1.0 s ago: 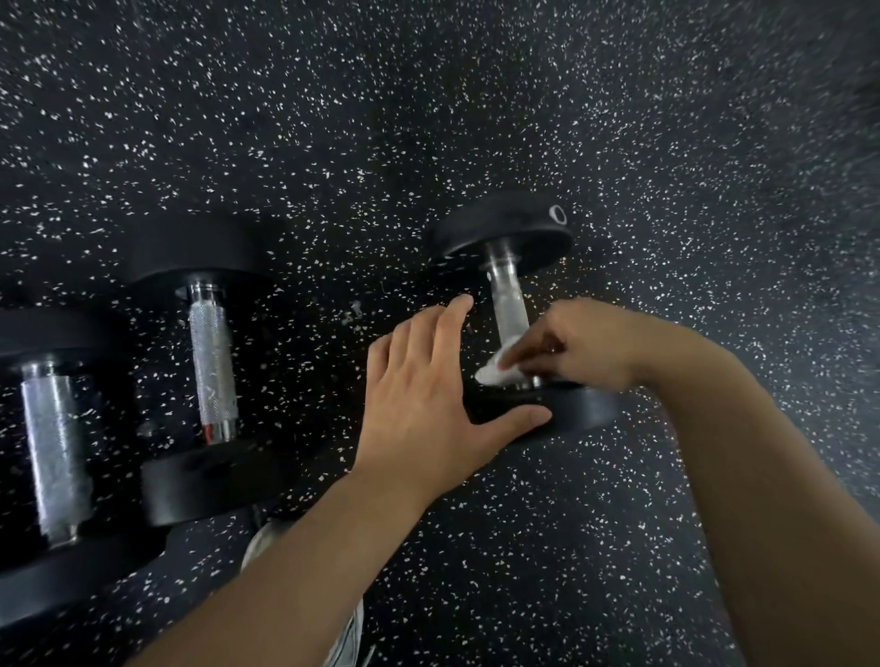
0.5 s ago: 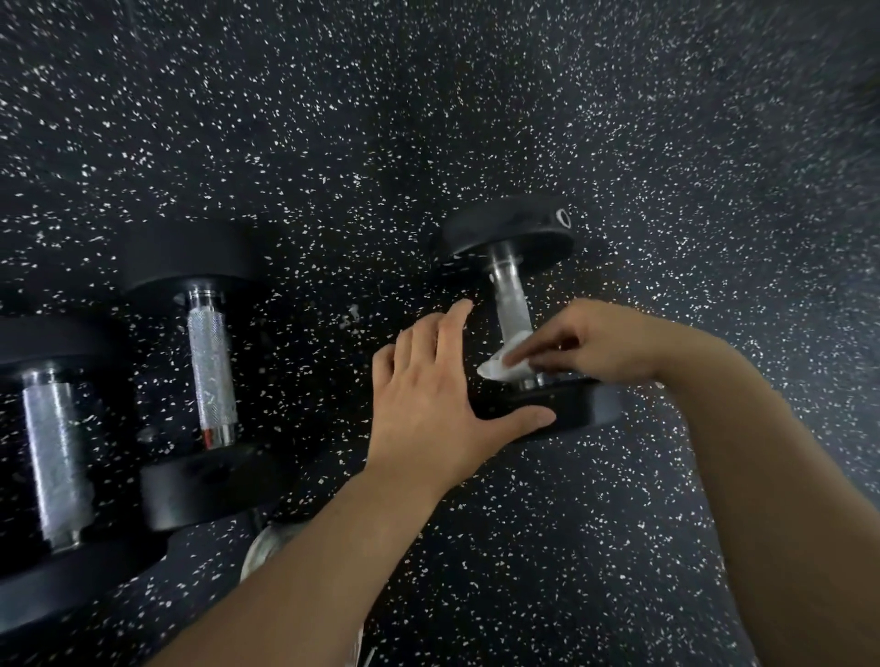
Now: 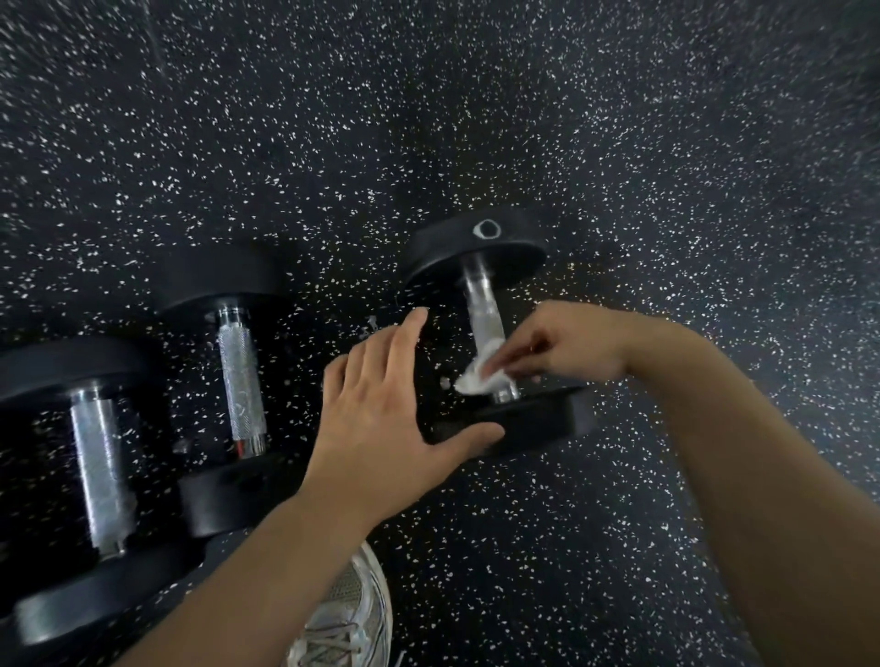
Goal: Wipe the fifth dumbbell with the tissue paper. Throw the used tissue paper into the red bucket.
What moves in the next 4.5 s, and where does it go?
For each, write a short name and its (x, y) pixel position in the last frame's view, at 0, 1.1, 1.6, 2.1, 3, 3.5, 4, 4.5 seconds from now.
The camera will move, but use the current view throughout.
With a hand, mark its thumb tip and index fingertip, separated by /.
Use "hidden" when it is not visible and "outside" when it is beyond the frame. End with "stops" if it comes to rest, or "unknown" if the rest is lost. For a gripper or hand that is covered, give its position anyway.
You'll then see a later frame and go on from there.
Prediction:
white tissue paper: (481, 373) (414, 374) (386, 385) (376, 366) (367, 310) (246, 400) hidden hidden
black dumbbell with chrome handle: (487, 327) (420, 340) (384, 349) (384, 351) (379, 361) (379, 361) (379, 361) hidden
left hand: (503, 423)/(417, 304) (467, 424)/(386, 304) (369, 450)/(294, 323) (421, 445)/(342, 316) (399, 463)/(314, 335) (111, 624)/outside unknown
right hand: (506, 369)/(480, 373) (443, 381)/(419, 375) (422, 384)/(395, 383) (415, 374)/(389, 366) (390, 315)/(368, 308) (291, 401)/(245, 408) unknown

